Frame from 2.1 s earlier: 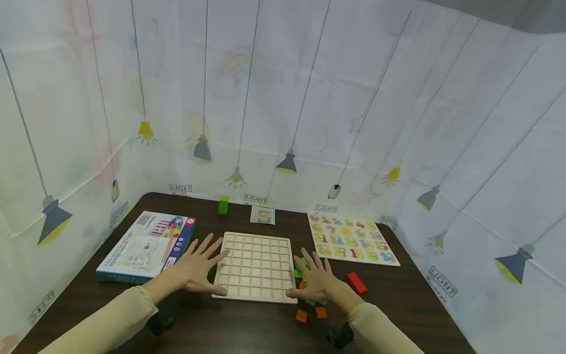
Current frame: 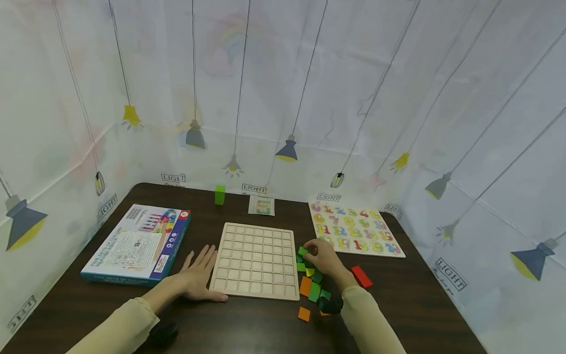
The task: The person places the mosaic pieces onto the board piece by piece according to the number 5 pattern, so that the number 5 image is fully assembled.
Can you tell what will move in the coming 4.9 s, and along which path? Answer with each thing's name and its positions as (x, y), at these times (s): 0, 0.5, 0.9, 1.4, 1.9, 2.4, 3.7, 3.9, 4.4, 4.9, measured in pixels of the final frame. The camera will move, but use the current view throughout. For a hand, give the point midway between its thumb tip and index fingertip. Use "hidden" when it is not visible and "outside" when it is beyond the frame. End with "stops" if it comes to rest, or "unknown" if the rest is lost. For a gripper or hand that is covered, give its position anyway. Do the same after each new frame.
light green square tile: (302, 252) (288, 243) (280, 243) stops
light green square tile: hidden hidden hidden hidden hidden (307, 253) (305, 250) (305, 247) (294, 238) (278, 236)
right hand: (311, 250) (299, 240) (290, 240) (287, 240) (292, 235) (313, 237) (313, 247) (313, 244) (303, 235) (288, 233)

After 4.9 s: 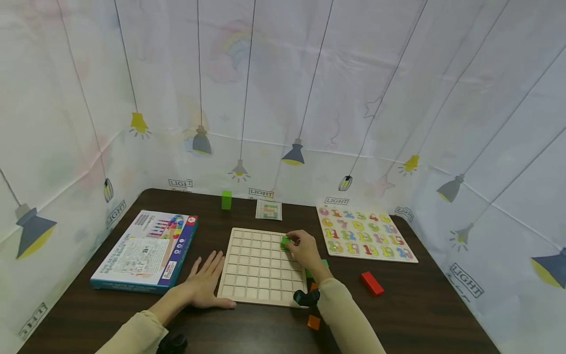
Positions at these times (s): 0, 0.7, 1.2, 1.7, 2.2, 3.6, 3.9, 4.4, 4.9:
light green square tile: (286, 241) (275, 244) stops
light green square tile: (310, 272) (310, 272) (310, 272) (310, 272) (310, 272) (309, 273) (309, 273) (310, 271) (303, 261)
right hand: (296, 237) (285, 240) (286, 241) (300, 239) (317, 246) (320, 265) (319, 268) (319, 266) (312, 256)

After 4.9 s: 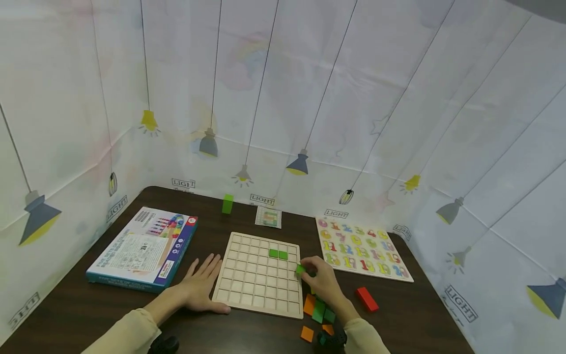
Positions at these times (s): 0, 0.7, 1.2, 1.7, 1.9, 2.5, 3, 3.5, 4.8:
light green square tile: (300, 270) (280, 257) (269, 254) (263, 251) stops
right hand: (309, 266) (289, 254) (279, 248) (274, 246) (273, 246) (277, 243) (298, 247) (314, 258) (332, 290)

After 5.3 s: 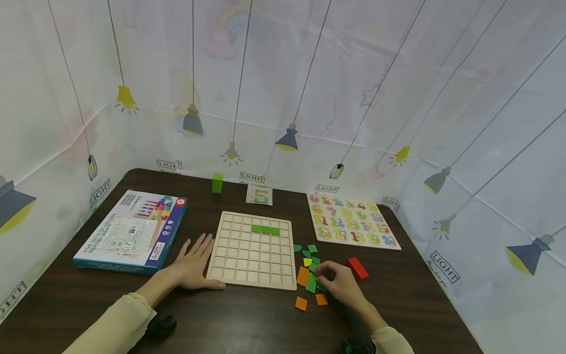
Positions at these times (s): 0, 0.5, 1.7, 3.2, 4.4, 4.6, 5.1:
dark green rounded tile: (312, 267) (312, 267) (314, 264) (314, 259) (285, 239) (279, 238) (265, 230)
right hand: (324, 271) (322, 270) (326, 255) (322, 254) (295, 234) (289, 232) (275, 226)

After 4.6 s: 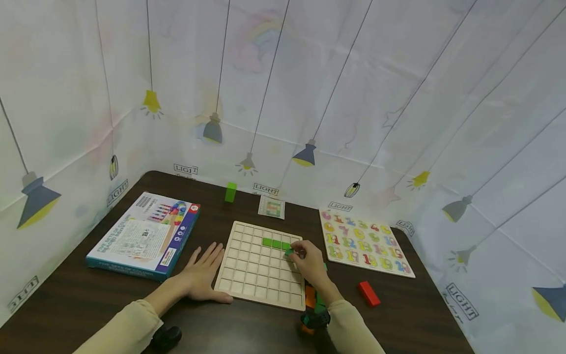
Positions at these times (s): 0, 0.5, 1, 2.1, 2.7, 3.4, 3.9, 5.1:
dark green rounded tile: (289, 253) (275, 243) (261, 240) stops
right hand: (299, 247) (286, 239) (273, 235) (271, 235) (295, 243) (320, 263) (326, 280) (340, 315)

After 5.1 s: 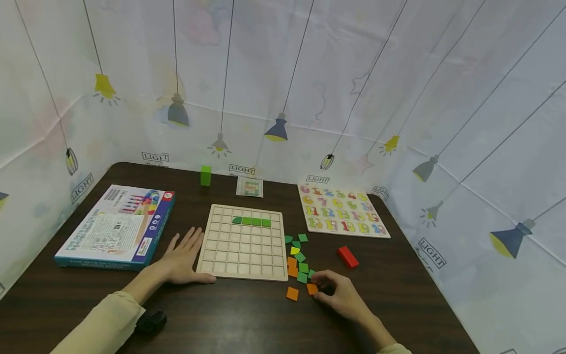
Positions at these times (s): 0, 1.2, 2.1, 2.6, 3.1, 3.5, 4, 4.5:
orange square tile: (312, 289) (281, 254) (250, 233) (245, 231) (239, 228) stops
right hand: (321, 282) (290, 249) (262, 228) (256, 224) (250, 222) (248, 222) (249, 222) (256, 226)

